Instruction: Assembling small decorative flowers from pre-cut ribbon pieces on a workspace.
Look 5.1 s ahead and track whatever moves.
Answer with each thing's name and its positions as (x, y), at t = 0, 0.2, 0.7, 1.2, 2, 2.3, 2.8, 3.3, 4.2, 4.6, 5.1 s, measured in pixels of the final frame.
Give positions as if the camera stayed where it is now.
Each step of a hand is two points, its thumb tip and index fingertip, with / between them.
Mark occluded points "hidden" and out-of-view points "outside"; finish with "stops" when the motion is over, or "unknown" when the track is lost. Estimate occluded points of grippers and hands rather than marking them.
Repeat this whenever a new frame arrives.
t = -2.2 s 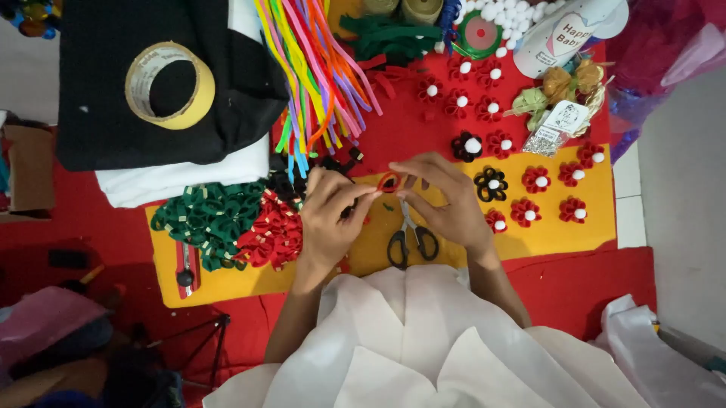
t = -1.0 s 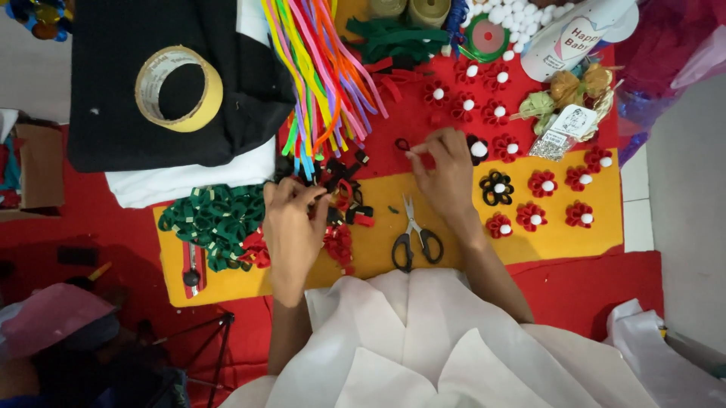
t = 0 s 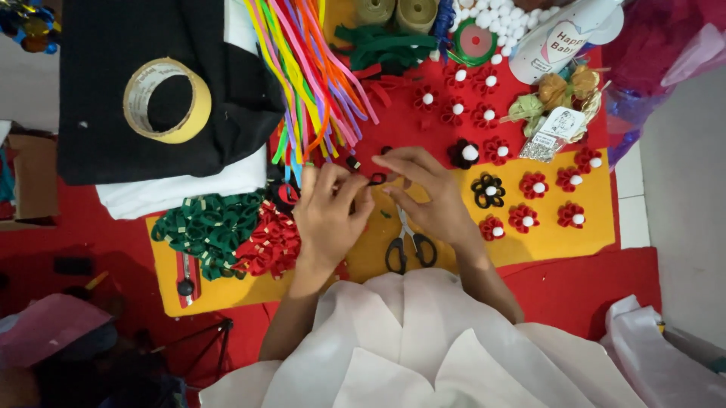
black ribbon loop petal: (378, 179) (390, 174) (418, 155) (407, 159) (402, 157) stops
left hand: (361, 184)/(362, 184) (375, 179)/(374, 176) (384, 184)/(395, 144) (372, 167)/(397, 140) (388, 168)/(392, 146) (386, 165)/(393, 147) (385, 163)/(391, 144) (387, 166)/(391, 142) (377, 159)/(391, 138) (314, 175)/(323, 163) (338, 201)/(353, 183)
right hand: (382, 184)/(375, 160) (386, 177)/(379, 162) (416, 161)/(412, 145) (409, 164)/(401, 150) (408, 162)/(404, 147) (402, 162)/(400, 147) (399, 162)/(396, 146) (407, 162)/(405, 150) (422, 157)/(411, 143) (366, 198)/(368, 194) (374, 195)/(376, 192)

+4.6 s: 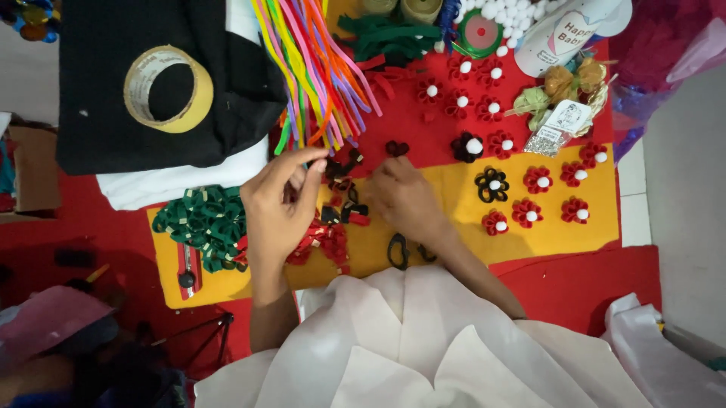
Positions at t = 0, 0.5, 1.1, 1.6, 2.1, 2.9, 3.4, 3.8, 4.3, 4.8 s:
black ribbon loop petal: hidden (373, 191) (390, 177) (385, 157) stops
black ribbon loop petal: hidden hidden hidden hidden hidden hidden hidden hidden (382, 181) (398, 174)
left hand: (319, 163)/(328, 151) (343, 191)/(358, 173) (384, 175)/(389, 163) (362, 170)/(375, 146) (381, 175)/(373, 151) (375, 169)/(375, 148) (329, 198)/(325, 187) (333, 193)/(329, 194) (356, 209)/(373, 174) (348, 200)/(357, 164)
right hand: (370, 189)/(372, 186) (378, 186)/(380, 184) (403, 179)/(401, 168) (395, 157)/(398, 161) (394, 158)/(400, 160) (399, 158)/(405, 156) (397, 187)/(388, 185) (357, 189)/(355, 185) (393, 183)/(393, 183) (411, 172)/(409, 176)

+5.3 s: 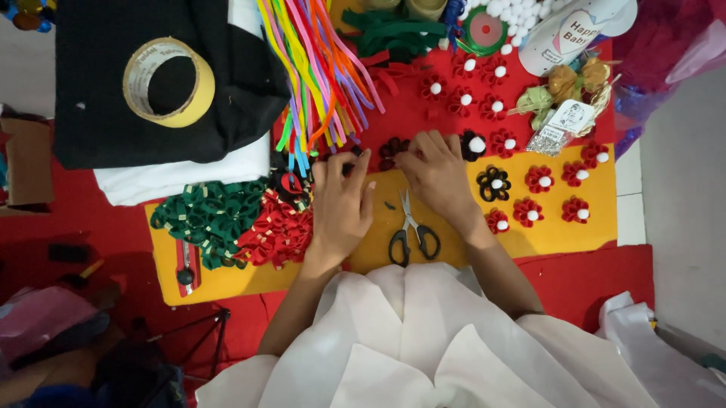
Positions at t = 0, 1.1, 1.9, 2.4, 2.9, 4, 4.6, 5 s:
black ribbon loop petal: hidden hidden hidden hidden hidden (352, 196) (362, 188) (377, 182)
left hand: (370, 181)/(371, 150) (388, 162)/(383, 140) (389, 168)/(381, 138) (309, 177)/(324, 172) (329, 189)/(320, 184) (346, 196)/(344, 196) (350, 184)/(356, 188) (365, 180)/(370, 162)
right hand: (398, 154)/(402, 166) (414, 154)/(407, 138) (408, 155)/(406, 138) (420, 162)/(421, 160) (413, 175)/(416, 173) (359, 202)/(359, 189) (374, 185)/(369, 171) (391, 174)/(387, 175)

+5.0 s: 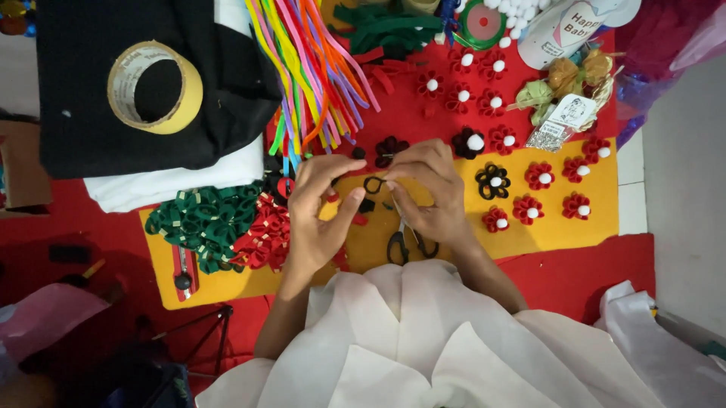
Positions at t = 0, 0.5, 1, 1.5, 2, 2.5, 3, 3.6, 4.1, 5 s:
black ribbon loop petal: (373, 185) (389, 201) (390, 176) (414, 161) (408, 159) (406, 157) hidden hidden (406, 144) (406, 144)
left hand: (360, 183)/(365, 165) (387, 206)/(388, 183) (395, 182)/(386, 164) (378, 166)/(374, 140) (388, 164)/(391, 133) (390, 161)/(391, 134) (387, 163)/(386, 132) (388, 150)/(394, 123) (344, 181)/(350, 167) (355, 212)/(341, 194)
right hand: (387, 176)/(384, 177) (399, 184)/(386, 179) (390, 188)/(399, 165) (414, 166)/(418, 153) (407, 163)/(410, 151) (411, 161)/(412, 153) (407, 162)/(402, 134) (411, 149)/(407, 124) (418, 156)/(415, 138) (390, 196)/(393, 191)

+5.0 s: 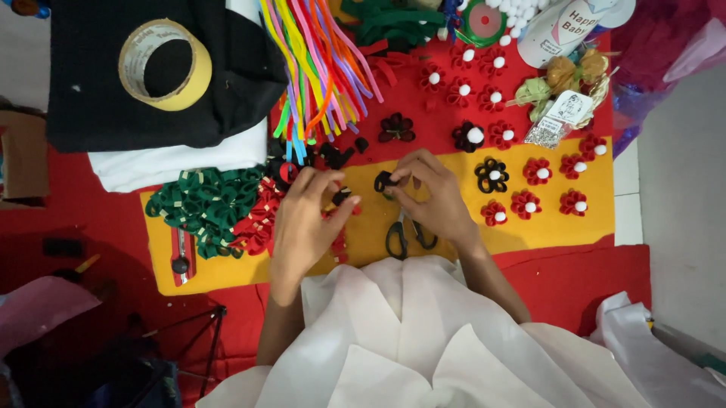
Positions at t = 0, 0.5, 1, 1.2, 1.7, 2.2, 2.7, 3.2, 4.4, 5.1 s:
black ribbon loop petal: (385, 181) (395, 176) (397, 176) (399, 173) (402, 167) (396, 145) stops
left hand: (356, 198)/(343, 181) (373, 177)/(376, 163) (389, 173)/(389, 169) (388, 167)/(394, 163) (376, 163)/(391, 152) (370, 165)/(376, 159) (384, 173)/(381, 139) (392, 158)/(389, 117) (387, 165)/(383, 129) (339, 208)/(336, 194)
right hand: (391, 186)/(394, 179) (394, 182)/(397, 177) (400, 183)/(406, 169) (402, 179)/(409, 174) (404, 172)/(407, 171) (396, 150)/(399, 154) (414, 155)/(417, 136) (415, 152)/(409, 114) (398, 135)/(396, 129) (489, 19)/outside

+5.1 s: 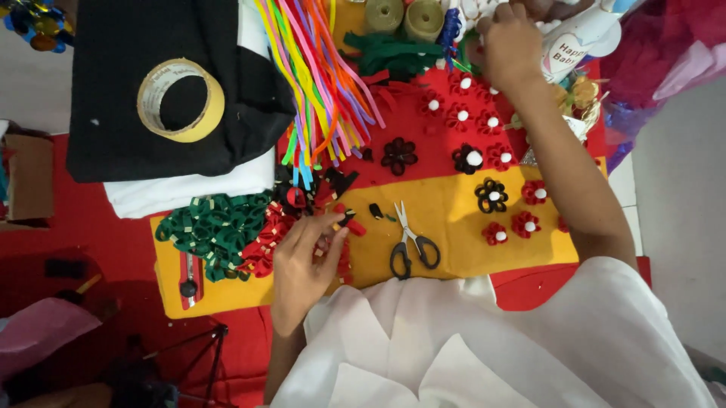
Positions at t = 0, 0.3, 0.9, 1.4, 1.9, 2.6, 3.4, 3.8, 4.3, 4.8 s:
small white pom-pom: hidden (486, 45) (399, 155) (395, 159) (398, 157) (398, 157) (396, 158) (398, 154) (406, 164) hidden
left hand: (343, 231)/(341, 218) (346, 228)/(346, 213) (358, 229)/(357, 213) (362, 226)/(362, 208) (384, 194)/(382, 147) (389, 178)/(381, 140) (369, 233)/(368, 214) (363, 231)/(363, 211) (358, 228)/(359, 209) (362, 224)/(362, 207)
right hand: (482, 48)/(486, 29) (489, 52)/(483, 40) (397, 160)/(397, 150) (395, 163)/(397, 161) (414, 192)/(422, 157) (410, 179)/(418, 145) (401, 187)/(392, 150) (393, 185)/(383, 156) (402, 180)/(394, 158) (448, 222)/(442, 203)

